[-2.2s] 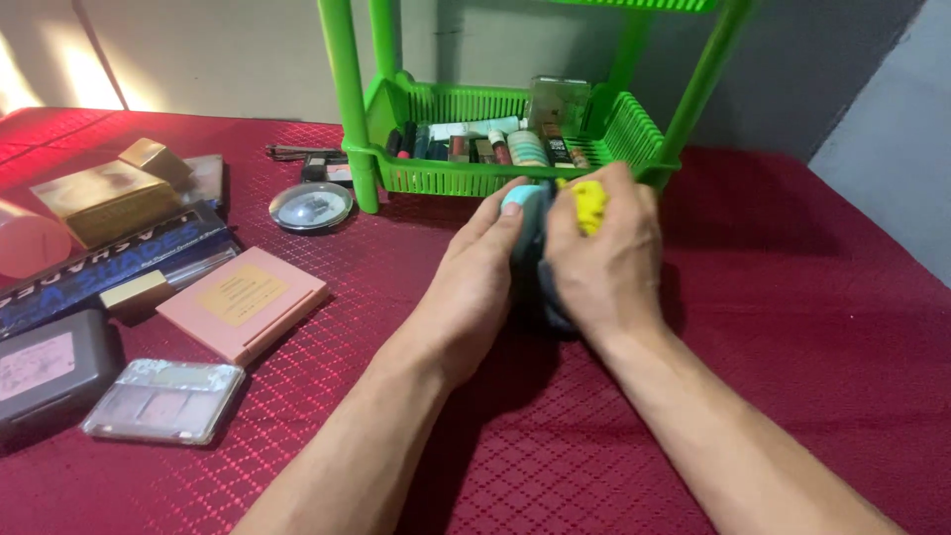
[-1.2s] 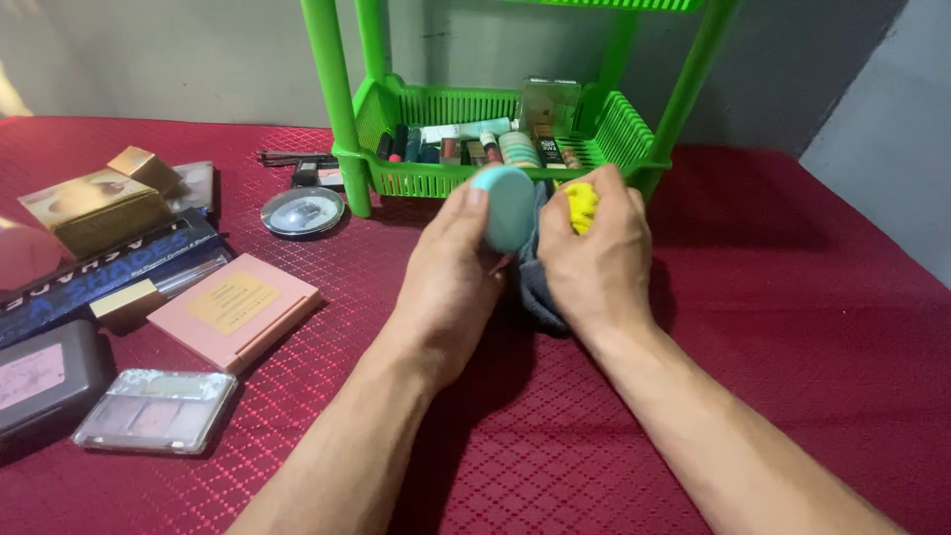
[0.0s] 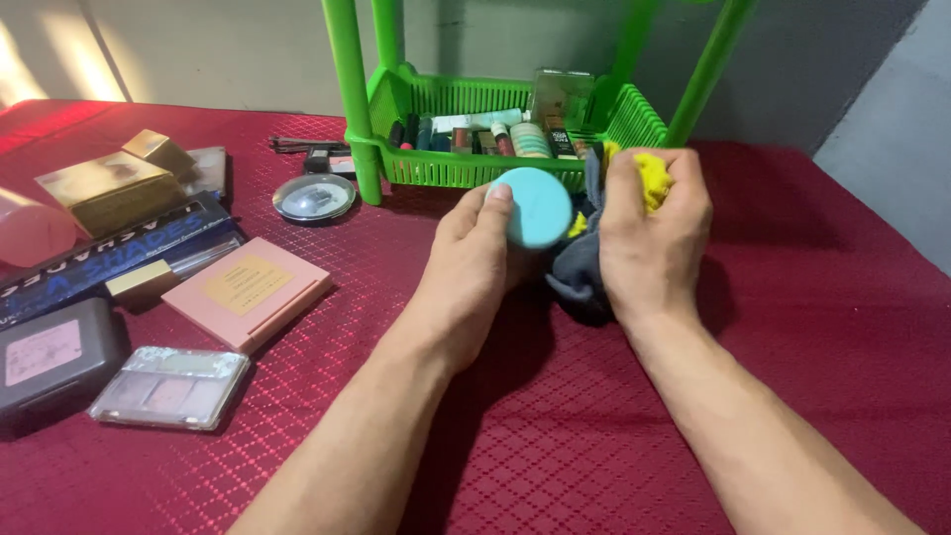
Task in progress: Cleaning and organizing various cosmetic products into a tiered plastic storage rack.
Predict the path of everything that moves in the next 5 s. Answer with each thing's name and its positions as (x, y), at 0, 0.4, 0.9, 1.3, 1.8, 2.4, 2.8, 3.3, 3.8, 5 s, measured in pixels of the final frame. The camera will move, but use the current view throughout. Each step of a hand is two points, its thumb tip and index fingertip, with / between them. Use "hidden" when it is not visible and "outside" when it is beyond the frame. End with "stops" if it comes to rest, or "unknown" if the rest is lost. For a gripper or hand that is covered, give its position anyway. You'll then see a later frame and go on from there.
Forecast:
round turquoise compact: (530, 208) (500, 207) (533, 206) (495, 213) (508, 184) (510, 205) (512, 209) (494, 193) (513, 210) (518, 215)
gray and yellow cloth: (600, 232) (543, 200) (580, 237) (536, 219) (535, 225) (548, 236) (553, 242) (544, 238) (558, 245) (558, 248)
left hand: (505, 189)/(530, 185) (477, 183)/(521, 179) (512, 187)/(525, 195) (470, 157)/(550, 175) (462, 144)/(559, 170) (487, 162)/(524, 164) (486, 162)/(546, 175) (452, 160)/(539, 169) (471, 171)/(536, 178) (477, 178)/(540, 204)
right hand: (609, 161)/(620, 170) (507, 187)/(568, 130) (577, 158)/(585, 164) (517, 182)/(529, 160) (497, 202)/(547, 158) (531, 179)/(541, 177) (533, 179)/(544, 181) (486, 214)/(519, 160) (534, 172)/(535, 180) (557, 183)/(572, 179)

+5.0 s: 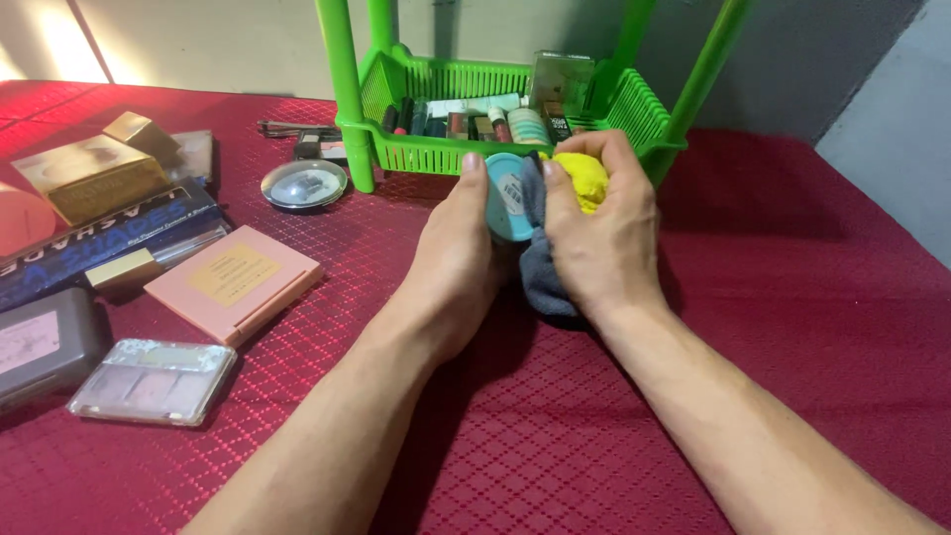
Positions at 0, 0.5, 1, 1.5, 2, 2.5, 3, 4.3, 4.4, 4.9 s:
gray and yellow cloth: (550, 232) (551, 231) (542, 231) (513, 222) (522, 217) (532, 229) (532, 232) (536, 229) (535, 230) (543, 231)
left hand: (468, 160)/(532, 186) (480, 145)/(495, 158) (480, 154)/(526, 164) (444, 156)/(520, 171) (457, 165)/(511, 189) (464, 167)/(519, 188) (464, 168)/(522, 184) (471, 166)/(529, 184) (469, 167)/(526, 184) (476, 165)/(537, 176)
right hand: (549, 165)/(565, 160) (563, 150)/(552, 166) (542, 163)/(556, 166) (479, 221)/(490, 186) (502, 196)/(516, 185) (520, 184)/(544, 181) (509, 190)/(530, 183) (516, 184)/(537, 183) (526, 179)/(550, 180) (529, 179)/(543, 183)

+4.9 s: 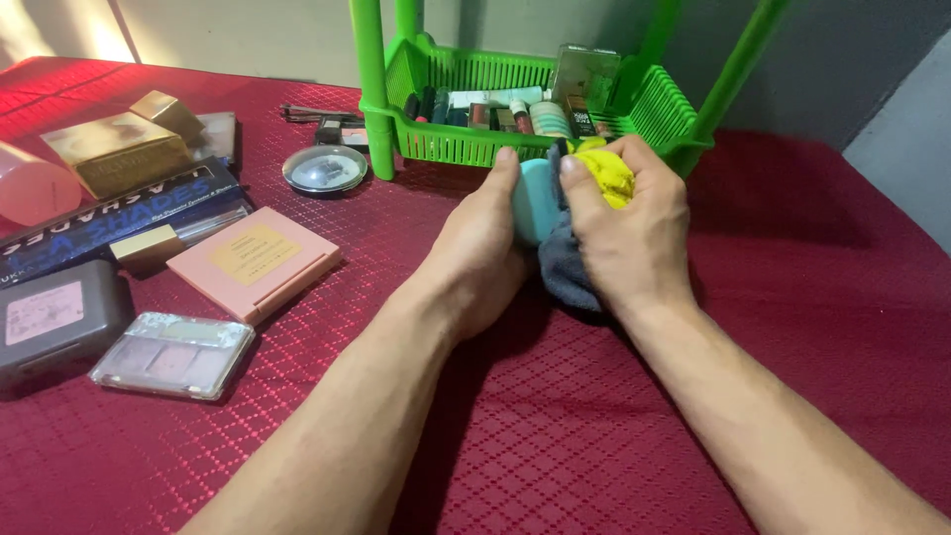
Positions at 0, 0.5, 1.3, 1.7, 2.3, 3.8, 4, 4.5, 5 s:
round turquoise compact: (535, 202) (521, 188) (540, 166) (539, 149) (537, 157) (533, 172) (516, 158) (536, 158) (528, 145)
left hand: (506, 152)/(567, 166) (499, 137)/(537, 168) (505, 133)/(533, 134) (517, 139)/(515, 130) (545, 171)/(507, 139) (551, 185)/(525, 132) (530, 170)/(509, 125) (532, 161)/(515, 154) (535, 170)/(490, 131)
right hand: (561, 168)/(575, 173) (532, 183)/(550, 170) (590, 145)/(559, 160) (593, 135)/(558, 144) (605, 140)/(590, 152) (580, 151)/(579, 170) (570, 157)/(574, 172) (588, 146)/(585, 149) (569, 151)/(558, 162)

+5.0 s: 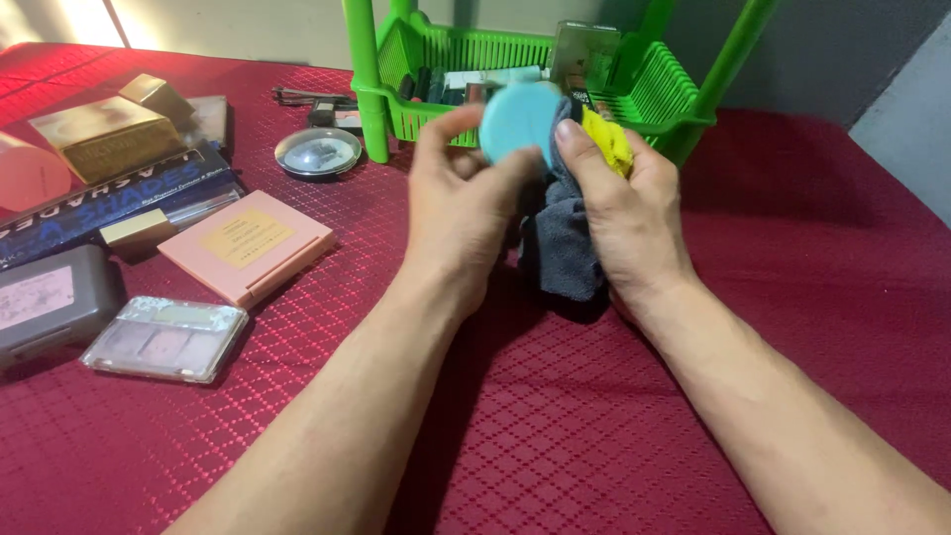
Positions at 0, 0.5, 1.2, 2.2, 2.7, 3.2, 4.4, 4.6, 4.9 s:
round turquoise compact: (525, 128) (504, 139) (528, 136) (516, 158) (495, 143) (512, 169) (500, 142) (486, 137) (505, 124)
gray and yellow cloth: (569, 208) (554, 214) (557, 213) (562, 215) (527, 217) (552, 213) (541, 187) stops
left hand: (532, 153)/(486, 113) (525, 154)/(478, 107) (528, 150)/(502, 99) (509, 141)/(519, 128) (485, 125)/(521, 114) (507, 127)/(550, 132) (496, 116)/(529, 131) (484, 114)/(524, 127) (493, 111)/(546, 120)
right hand: (567, 132)/(556, 145) (548, 146)/(553, 159) (559, 135)/(545, 149) (549, 150)/(549, 151) (516, 167)/(536, 152) (550, 150)/(567, 163) (535, 135)/(554, 132) (530, 156)/(543, 128) (521, 164)/(527, 125)

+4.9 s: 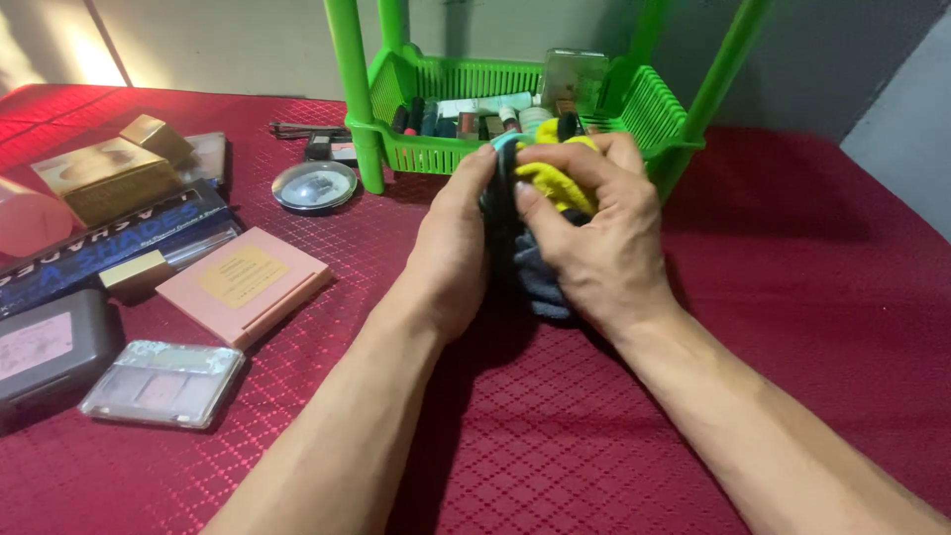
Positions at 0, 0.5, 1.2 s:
round turquoise compact: (499, 160) (515, 186) (491, 194)
gray and yellow cloth: (535, 220) (558, 224) (541, 231)
left hand: (487, 148)/(540, 155) (500, 157)/(542, 160) (466, 160)/(520, 160)
right hand: (516, 200)/(521, 163) (547, 180)/(561, 156) (527, 203)/(539, 168)

